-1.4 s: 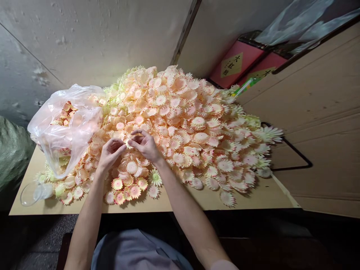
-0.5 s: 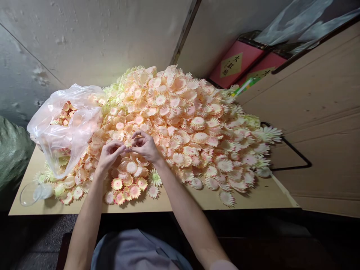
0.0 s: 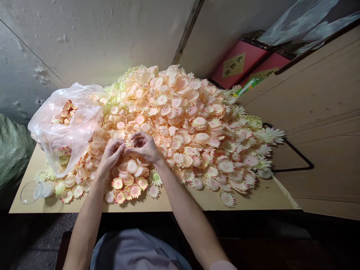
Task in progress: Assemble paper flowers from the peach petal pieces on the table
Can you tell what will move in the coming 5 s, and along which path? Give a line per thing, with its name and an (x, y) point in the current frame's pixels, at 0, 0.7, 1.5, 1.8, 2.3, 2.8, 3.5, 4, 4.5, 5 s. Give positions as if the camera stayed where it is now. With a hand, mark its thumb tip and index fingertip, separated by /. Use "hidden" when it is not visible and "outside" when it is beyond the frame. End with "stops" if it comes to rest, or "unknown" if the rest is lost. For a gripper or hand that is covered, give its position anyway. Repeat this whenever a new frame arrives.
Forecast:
peach paper petal piece: (128, 144) (126, 147) (126, 142) (125, 144) (122, 143) (127, 133) (151, 115) hidden hidden hidden
pale peach paper petal piece: (132, 167) (132, 167) (132, 167) (132, 167) (132, 167) (132, 167) (132, 167) (132, 167) (138, 168) (139, 158)
left hand: (127, 145)/(126, 149) (123, 144)/(123, 148) (120, 143)/(119, 138) (125, 150)/(124, 149) (124, 153)/(124, 151) (120, 149)/(123, 151) (114, 147)/(115, 152) (112, 140)/(113, 136) (132, 157)/(129, 147) (129, 156)/(127, 148)
right hand: (126, 154)/(131, 141) (129, 154)/(135, 145) (129, 142)/(138, 135) (123, 151)/(130, 140) (116, 145)/(124, 140) (128, 136)/(134, 133) (146, 117)/(151, 120) (141, 177)/(139, 183) (147, 173)/(137, 174) (142, 161)/(141, 159)

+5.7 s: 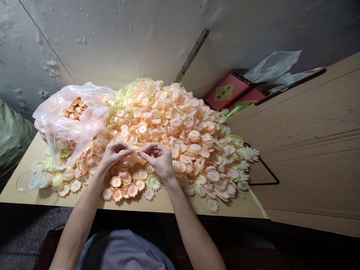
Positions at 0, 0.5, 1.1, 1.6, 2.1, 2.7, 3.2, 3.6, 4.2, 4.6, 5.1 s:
yellow-peach paper petal piece: hidden hidden hidden hidden hidden hidden (118, 161) (133, 146) (132, 146) (139, 162) hidden
red-tipped yellow paper petal piece: (116, 181) (116, 181) (116, 181) (116, 181) (116, 181) (116, 181) (116, 181) (116, 181) (116, 181) (116, 181) (119, 165)
left hand: (132, 152)/(129, 151) (128, 147)/(123, 133) (132, 150)/(128, 147) (132, 149)/(131, 150) (118, 138)/(117, 133) (119, 140)/(119, 137) (120, 140)/(121, 138) (129, 148)/(129, 144) (130, 147)/(128, 146) (123, 143)/(124, 137) (120, 142)/(120, 137)
right hand: (138, 153)/(144, 151) (140, 150)/(145, 147) (135, 148)/(142, 145) (136, 149)/(143, 145) (148, 156)/(145, 149) (145, 153)/(138, 147) (126, 165)/(122, 161) (136, 150)/(136, 142) (135, 148)/(135, 145) (146, 168)/(138, 164) (112, 183)/(111, 185)

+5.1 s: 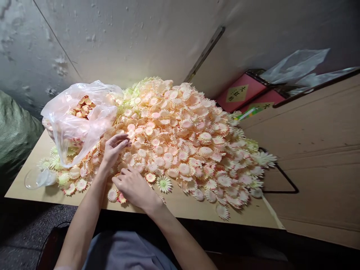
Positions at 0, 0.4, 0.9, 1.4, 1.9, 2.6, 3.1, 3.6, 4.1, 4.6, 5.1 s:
red-tipped yellow paper petal piece: (125, 165) (129, 151) (138, 141) (139, 140) (138, 144) (140, 143) (139, 144) (137, 145) (139, 140) (138, 145) (140, 141)
left hand: (127, 142)/(127, 137) (128, 143)/(132, 141) (136, 145)/(134, 142) (137, 144)/(135, 141) (136, 146)/(136, 145) (138, 147)/(138, 143) (137, 147)/(138, 142) (135, 148)/(136, 145) (137, 146)/(137, 139) (133, 146)/(133, 145) (139, 145)/(136, 136)
right hand: (118, 184)/(117, 185) (134, 156)/(134, 154) (141, 146)/(140, 140) (141, 144)/(140, 137) (143, 144)/(141, 144) (143, 144)/(140, 141) (142, 146)/(140, 145) (142, 148)/(140, 147) (143, 144)/(143, 140) (143, 146)/(141, 144) (143, 144)/(143, 140)

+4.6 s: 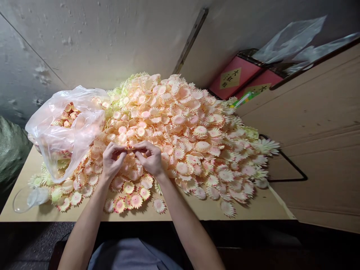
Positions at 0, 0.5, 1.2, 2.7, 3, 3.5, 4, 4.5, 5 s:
red-tipped yellow paper petal piece: (130, 150) (131, 146) (128, 148) (133, 139) (132, 141) (134, 139) (131, 139) (131, 139) (135, 141)
left hand: (125, 152)/(125, 151) (130, 151)/(126, 141) (130, 154)/(127, 146) (133, 144)/(132, 138) (133, 146)/(132, 141) (127, 137)/(128, 133) (132, 143)/(132, 140) (132, 143)/(133, 139) (134, 146)/(134, 138)
right hand: (135, 151)/(132, 149) (134, 149)/(134, 145) (134, 152)/(132, 147) (133, 142)/(138, 141) (134, 142)/(138, 142) (139, 136)/(144, 137) (133, 145)/(137, 138) (134, 140)/(139, 140) (136, 139)/(141, 139)

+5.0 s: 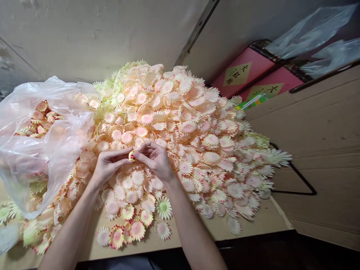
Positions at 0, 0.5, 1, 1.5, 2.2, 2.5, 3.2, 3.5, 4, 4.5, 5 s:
red-tipped yellow paper petal piece: (132, 156) (130, 156) (130, 156) (129, 155) (128, 156) (126, 153) stops
left hand: (132, 163)/(131, 150) (130, 161)/(129, 152) (129, 161)/(127, 156) (129, 161)/(128, 152) (129, 161)/(128, 152) (127, 158)/(125, 150) (125, 154)/(125, 145) (127, 158)/(125, 147) (128, 161)/(126, 150) (128, 161)/(124, 152) (122, 153)/(120, 150)
right hand: (134, 155)/(140, 153) (133, 157)/(138, 154) (133, 156)/(137, 152) (133, 158)/(136, 151) (133, 157)/(137, 151) (127, 164)/(133, 151) (129, 158)/(136, 153) (126, 164)/(132, 152) (129, 161)/(133, 151) (129, 162)/(134, 151) (131, 156)/(133, 149)

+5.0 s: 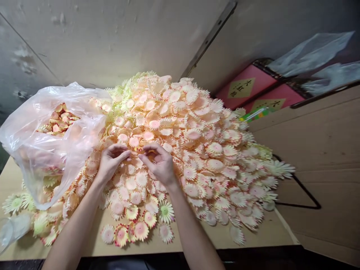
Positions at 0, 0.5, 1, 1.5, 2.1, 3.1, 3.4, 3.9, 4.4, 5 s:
left hand: (132, 152)/(129, 150) (129, 148)/(125, 147) (136, 160)/(133, 149) (135, 159)/(135, 146) (136, 158)/(137, 148) (131, 151)/(131, 151) (137, 159)/(134, 147) (136, 159)/(135, 148) (137, 160)/(137, 149) (138, 161)/(140, 151)
right hand: (140, 156)/(142, 150) (137, 156)/(134, 144) (141, 155)/(138, 153) (138, 159)/(136, 151) (138, 159)/(138, 152) (136, 160)/(138, 153) (139, 155)/(143, 151) (141, 157)/(141, 150) (139, 156)/(143, 153) (140, 158)/(143, 154)

